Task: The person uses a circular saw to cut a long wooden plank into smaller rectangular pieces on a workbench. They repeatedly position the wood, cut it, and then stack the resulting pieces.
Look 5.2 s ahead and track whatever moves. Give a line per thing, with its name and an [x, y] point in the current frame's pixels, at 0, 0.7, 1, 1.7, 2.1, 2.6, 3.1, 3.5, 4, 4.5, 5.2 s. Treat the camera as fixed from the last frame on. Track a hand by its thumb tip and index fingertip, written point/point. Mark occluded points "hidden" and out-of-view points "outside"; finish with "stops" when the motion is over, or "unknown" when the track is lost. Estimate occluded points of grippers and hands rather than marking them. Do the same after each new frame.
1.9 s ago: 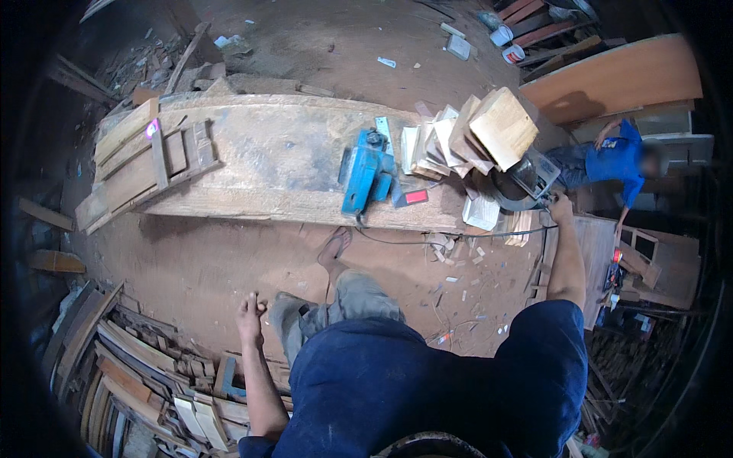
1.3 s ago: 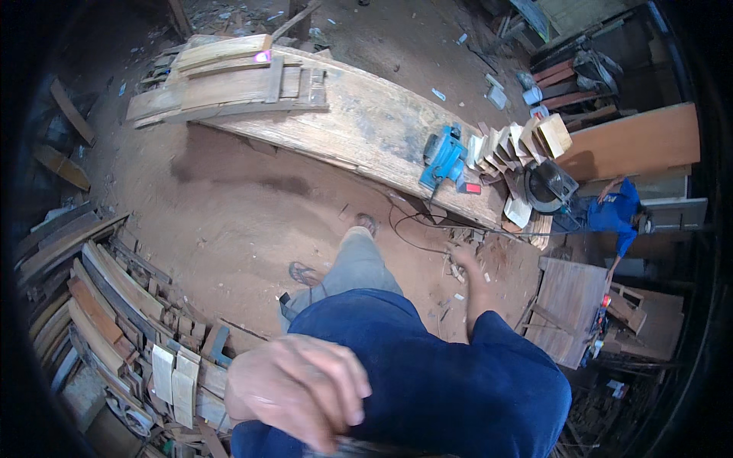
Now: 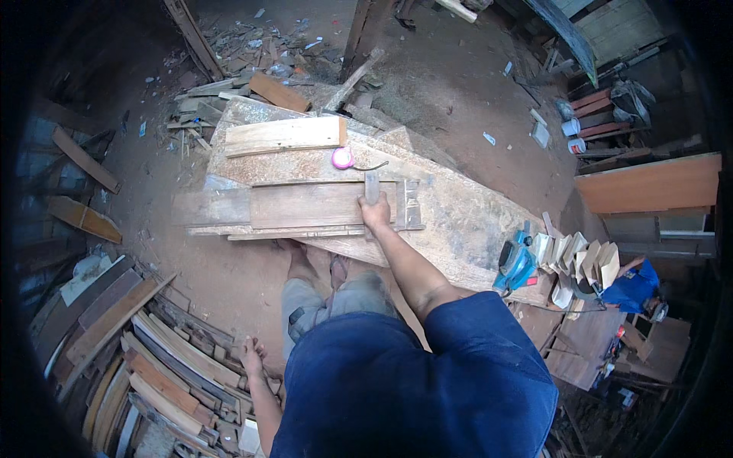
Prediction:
long weathered wooden jig: [304, 208] [286, 221] [282, 223] [165, 359] [203, 320] [209, 349] stops
left hand: [249, 336]/[254, 336] [180, 205]/[184, 211] [174, 226]/[178, 229] unknown
right hand: [363, 198]/[383, 191] [384, 188]/[397, 198] [378, 179]/[381, 186] [229, 261]/[235, 271] [202, 287]/[223, 283] [209, 270]/[228, 265] [250, 290]/[262, 282] [279, 314]/[290, 313] [317, 316]/[325, 307] [369, 318]/[377, 307] [349, 327]/[356, 319]

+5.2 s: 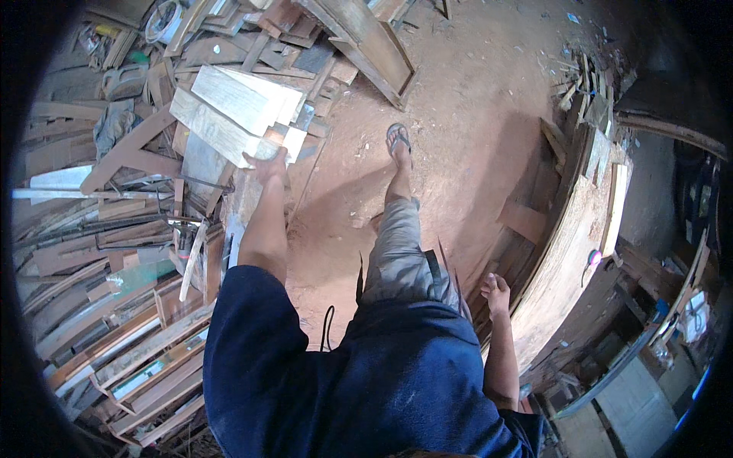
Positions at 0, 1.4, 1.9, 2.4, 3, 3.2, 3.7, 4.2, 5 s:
pale wooden plank: [616, 210] [616, 210] [611, 214] [657, 227] [551, 251] [524, 236] outside outside hidden
left hand: [288, 147]/[242, 154] [499, 194]/[494, 180] [599, 221]/[612, 228] [653, 245]/[673, 224] [542, 274]/[518, 231] [511, 265]/[485, 229] outside [454, 155]/[446, 131] [438, 281]/[427, 271]
right hand: [490, 274]/[487, 275] [414, 333]/[409, 331] [454, 378]/[448, 375] [489, 338]/[495, 341] [512, 310]/[516, 302] [495, 301]/[496, 288] [485, 287]/[481, 286] [468, 306]/[463, 306] outside

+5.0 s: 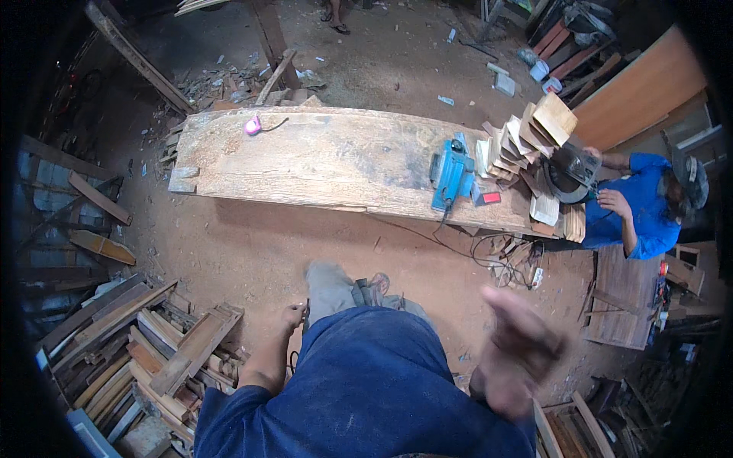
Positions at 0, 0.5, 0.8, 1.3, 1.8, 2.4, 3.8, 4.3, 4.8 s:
yellowish wood block: [555, 119] [555, 119] [555, 119] [545, 117] [548, 107] [375, 188] [393, 160] stops
reddish wood block: [535, 128] [535, 128] [535, 128] hidden hidden [527, 130] [368, 197] [356, 187] [356, 187]
light tan wood block: hidden hidden hidden hidden hidden [515, 145] [520, 142] [529, 138] [424, 164]
left hand: [300, 307]/[299, 315] [336, 232]/[333, 241] [379, 177]/[374, 188] [537, 122]/[524, 121] [539, 120]/[515, 118] [373, 197]/[369, 205] [374, 198]/[361, 202] [382, 192]/[363, 196] [420, 157]/[398, 167]
right hand: [518, 379]/[527, 292] [641, 254]/[645, 197] [558, 147]/[565, 145] [565, 126]/[557, 133] [564, 120]/[560, 113] [539, 129]/[545, 122] [525, 139]/[530, 134] [534, 136]/[529, 127] [524, 124]/[527, 109]

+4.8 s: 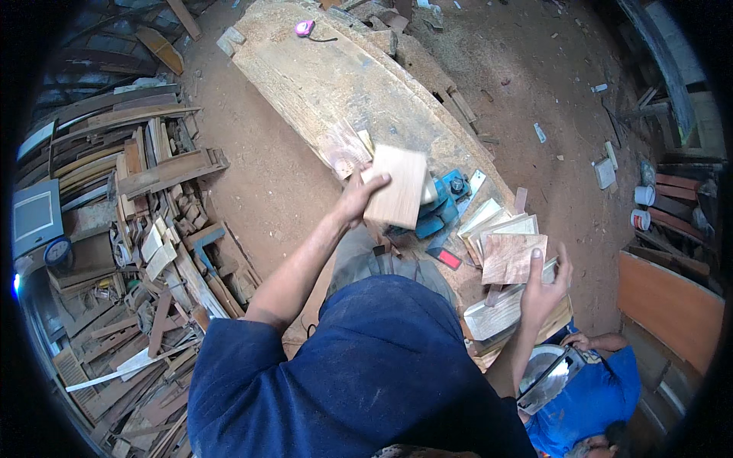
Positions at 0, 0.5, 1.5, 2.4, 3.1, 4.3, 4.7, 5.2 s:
light tan wood block: [395, 185] [404, 130] [407, 131] [407, 131] [407, 131] hidden hidden hidden
reddish wood block: [513, 259] [513, 260] [522, 261] [419, 125] [437, 142] hidden hidden hidden
tan wood block: hidden hidden hidden [507, 249] [513, 248] [404, 139] [413, 138] hidden
brown wood block: hidden hidden hidden hidden hidden [474, 210] [440, 149] [429, 135]
left hand: [391, 176]/[376, 165] [419, 153]/[397, 133] [518, 259]/[513, 222] [401, 125]/[376, 120] [505, 251]/[495, 229] [398, 146]/[376, 134] [408, 125]/[374, 123] [401, 124]/[383, 128]
right hand: [534, 256]/[559, 245] [523, 255]/[538, 252] [529, 257]/[548, 250] [522, 263]/[537, 260] [510, 254]/[521, 247] [480, 210]/[492, 199] [445, 147]/[454, 142] [433, 128]/[441, 123]

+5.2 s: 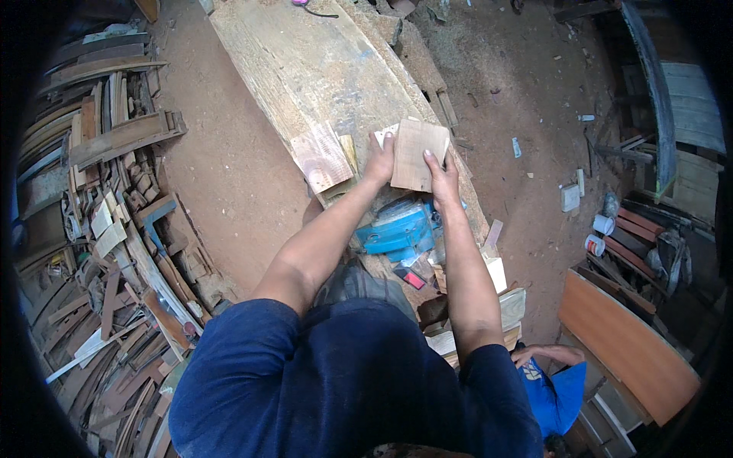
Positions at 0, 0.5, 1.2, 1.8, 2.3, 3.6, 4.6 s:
yellowish wood block: [347, 155] [347, 155] [354, 165] [326, 139] [316, 146] stops
reddish wood block: [321, 158] [321, 158] [330, 159] [308, 115] [300, 113] stops
brown wood block: [419, 156] [413, 152] [414, 150] [380, 105] [366, 98] stops
stack of cream wood blocks: [494, 275] [494, 275] [494, 275] [494, 275] [494, 275] [494, 275] [473, 272]
left hand: [389, 135]/[366, 131] [380, 146]/[377, 143] [319, 169]/[323, 167] [294, 118]/[277, 122] [456, 410]/[487, 373] [467, 430]/[477, 417] [480, 272]/[463, 241]
right hand: [427, 152]/[434, 144] [446, 147]/[442, 147] [447, 151]/[425, 148] [419, 109]/[407, 114] [300, 218]/[297, 215] [293, 371]/[272, 366] [483, 279]/[470, 266]

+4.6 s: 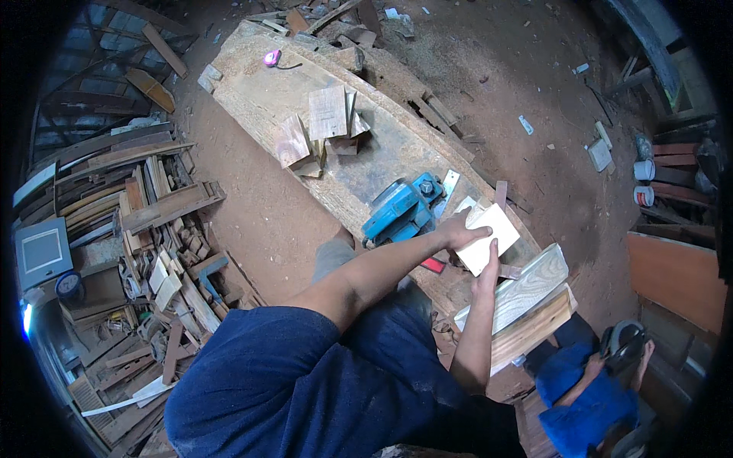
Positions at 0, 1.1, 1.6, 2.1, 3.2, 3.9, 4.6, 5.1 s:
stack of cream wood blocks: [487, 238] [318, 178] [274, 86] [296, 88] [285, 78] stops
greenish-white wood block: [458, 217] [458, 217] [458, 217] [458, 217] [475, 222] [341, 192] [282, 131] [276, 115]
wooden T-square stick: [500, 200] [500, 200] [500, 200] [500, 200] [500, 200] [491, 233] [461, 161] [251, 107]
left hand: [490, 232]/[471, 212] [304, 177]/[314, 161] [260, 88]/[275, 89] [284, 91]/[286, 97] [470, 225]/[458, 210] [329, 184]/[332, 178] [282, 135]/[275, 125] [261, 134]/[270, 137]
right hand: [499, 241]/[488, 236] [326, 175]/[346, 163] [271, 78]/[296, 80] [292, 117]/[309, 115] [469, 233]/[474, 238] [468, 271]/[493, 262] [429, 203]/[454, 189] [273, 138]/[290, 113]

